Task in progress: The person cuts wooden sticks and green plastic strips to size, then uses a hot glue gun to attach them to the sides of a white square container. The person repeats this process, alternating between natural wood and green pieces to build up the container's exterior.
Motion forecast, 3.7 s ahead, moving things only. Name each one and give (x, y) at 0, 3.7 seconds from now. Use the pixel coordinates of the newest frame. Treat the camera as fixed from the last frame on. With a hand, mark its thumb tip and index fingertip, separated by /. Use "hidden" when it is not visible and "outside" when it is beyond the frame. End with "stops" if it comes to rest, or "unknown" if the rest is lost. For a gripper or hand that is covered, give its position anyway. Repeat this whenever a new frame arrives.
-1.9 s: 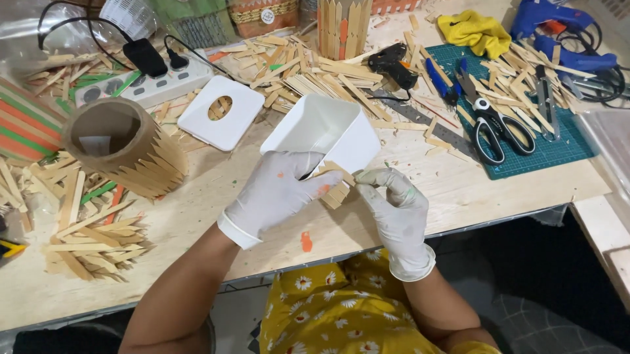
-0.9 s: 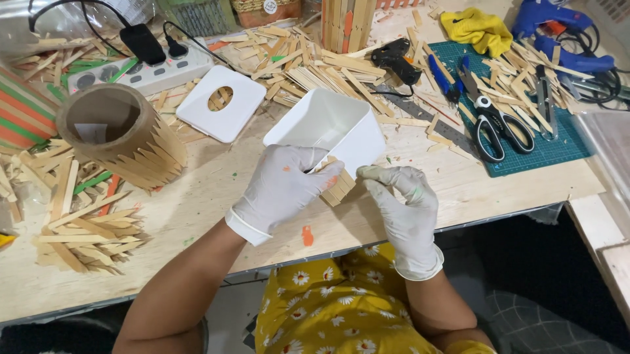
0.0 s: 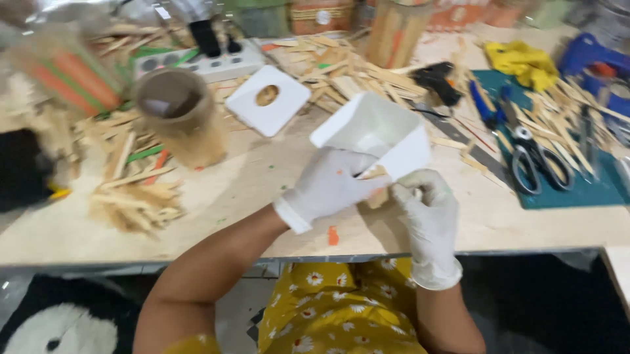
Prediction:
white square container: (374, 140) (355, 129)
left hand: (385, 183)/(384, 170) (153, 56)/(153, 60)

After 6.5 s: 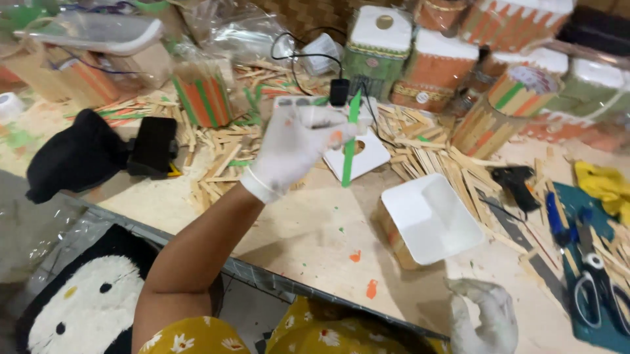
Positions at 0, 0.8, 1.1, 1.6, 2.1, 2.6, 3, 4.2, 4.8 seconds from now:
green craft stick: (351, 138) (449, 255) (446, 262) (449, 266) (471, 254) (470, 275) (463, 271) (463, 258) (476, 151)
left hand: (362, 132)/(361, 131) (461, 250)/(460, 248) (454, 253)/(457, 250) (458, 268)/(461, 264) (471, 238)/(474, 262) (478, 254)/(474, 273) (466, 264)/(474, 270) (462, 262)/(471, 266) (478, 154)/(488, 154)
right hand: (457, 299)/(456, 286) (439, 264)/(441, 263) (430, 264)/(435, 259) (445, 260)/(444, 271) (526, 298)/(533, 292) (473, 294)/(483, 288) (474, 281)/(473, 281) (497, 288)/(506, 287) (570, 285)/(597, 285)

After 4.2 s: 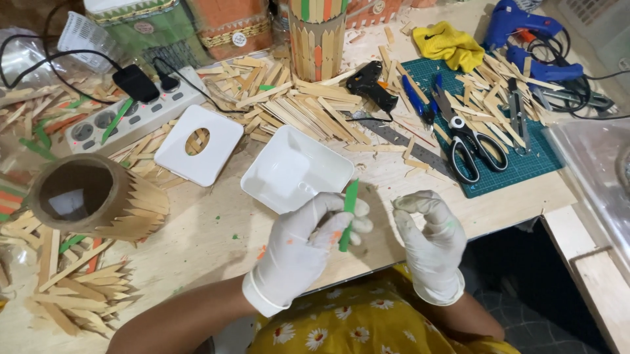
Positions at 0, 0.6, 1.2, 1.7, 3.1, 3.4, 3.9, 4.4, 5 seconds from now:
green craft stick: (348, 214) (297, 100) (322, 127) (361, 171) (367, 193) (372, 197) (358, 165) (373, 181) (406, 197)
black and white scissors: (463, 133) (461, 127) (493, 129) (399, 180) (395, 188) (416, 186) (470, 150) (468, 159) (468, 159)
left hand: (349, 220)/(359, 217) (300, 103)/(312, 95) (322, 129)/(332, 111) (361, 170)/(373, 144) (372, 190)/(371, 164) (379, 193)/(380, 168) (360, 163)/(367, 154) (379, 182)/(372, 165) (362, 209)/(347, 174)
right hand: (396, 212)/(402, 208) (456, 158)/(474, 145) (483, 153)/(486, 151) (400, 220)/(382, 172) (390, 223)/(390, 212) (400, 227)/(404, 206) (470, 174)/(499, 165) (379, 217)/(384, 201) (406, 206)/(412, 199)

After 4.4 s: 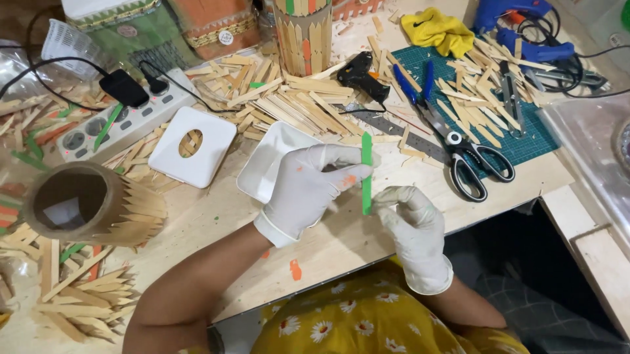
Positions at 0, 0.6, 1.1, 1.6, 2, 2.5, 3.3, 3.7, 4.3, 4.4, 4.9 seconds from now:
white square container: (273, 160) (273, 160) (317, 171) (320, 167) (316, 168) (319, 168) (289, 148) (283, 144) (255, 129) (257, 132) (262, 135)
green craft stick: (366, 174) (400, 188) (370, 185) (335, 191) (330, 195) (332, 198) (307, 162) (300, 155) (285, 143) (286, 145) (291, 150)
black and white scissors: (461, 148) (461, 148) (461, 148) (461, 148) (461, 148) (461, 148) (456, 143) (479, 136) (363, 206) (356, 215) (347, 212)
left hand: (371, 175)/(364, 158) (356, 204)/(340, 169) (324, 201)/(308, 204) (319, 199)/(314, 197) (316, 194)/(297, 215) (312, 197)/(309, 212) (278, 169)/(287, 163) (264, 167)/(278, 157) (260, 169)/(267, 171) (261, 177)/(260, 189) (268, 174)/(270, 193)
right hand: (375, 210)/(379, 194) (401, 198)/(407, 190) (384, 203)/(389, 189) (360, 203)/(362, 196) (355, 206)/(360, 198) (353, 210)/(358, 196) (461, 171)/(483, 149) (486, 164)/(501, 151) (373, 254)/(355, 230) (367, 257)/(351, 238) (347, 246)/(351, 243)

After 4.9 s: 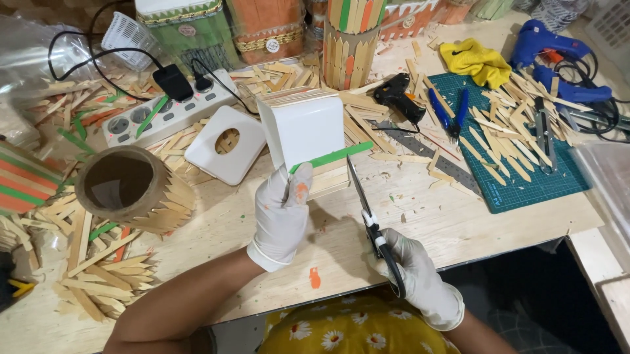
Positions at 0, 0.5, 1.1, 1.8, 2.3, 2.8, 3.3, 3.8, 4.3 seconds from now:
white square container: (305, 140) (291, 142) (289, 191) stops
green craft stick: (332, 157) (352, 169) (382, 186) (378, 196) (385, 204) stops
black and white scissors: (372, 225) (398, 223) (408, 230) (410, 238) (398, 234) (400, 232) (399, 234) stops
left hand: (306, 178)/(307, 197) (304, 176)/(305, 181) (349, 217)/(338, 168) (360, 215)/(378, 205) (363, 224)/(379, 224) (357, 228)/(374, 235) (360, 229)/(375, 217) (361, 229)/(376, 218) (363, 230)/(377, 223)
right hand: (371, 259)/(373, 256) (391, 252)/(385, 242) (406, 247)/(422, 242) (420, 284)/(395, 267) (405, 281)/(379, 241) (402, 280)/(381, 251) (401, 286)/(379, 249) (394, 272)/(390, 261) (392, 262)/(387, 259)

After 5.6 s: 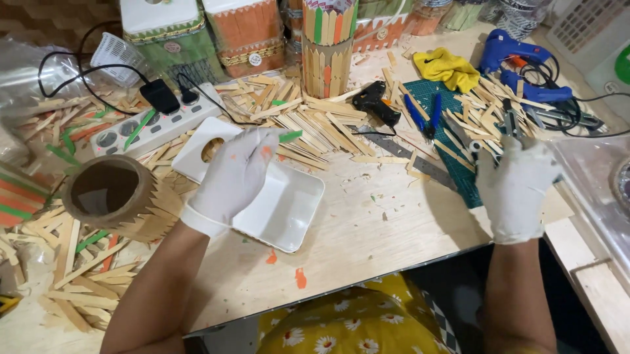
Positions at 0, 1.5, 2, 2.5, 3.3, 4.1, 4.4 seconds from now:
green craft stick: (286, 137) (301, 127) (302, 129) (300, 126) (300, 127) (291, 106) (314, 121)
black hot glue gun: (375, 103) (340, 119) (339, 123) (340, 122) (340, 126) (377, 90) (369, 88)
left hand: (273, 141)/(291, 134) (299, 133)/(302, 127) (300, 131)/(303, 127) (298, 133)/(302, 125) (299, 131)/(302, 126) (291, 115)/(289, 106) (301, 130)/(304, 123)
right hand: (480, 156)/(498, 146) (348, 134)/(352, 151) (347, 139)/(353, 152) (348, 138)/(351, 151) (343, 144)/(347, 145) (377, 111)/(390, 93) (346, 130)/(355, 101)

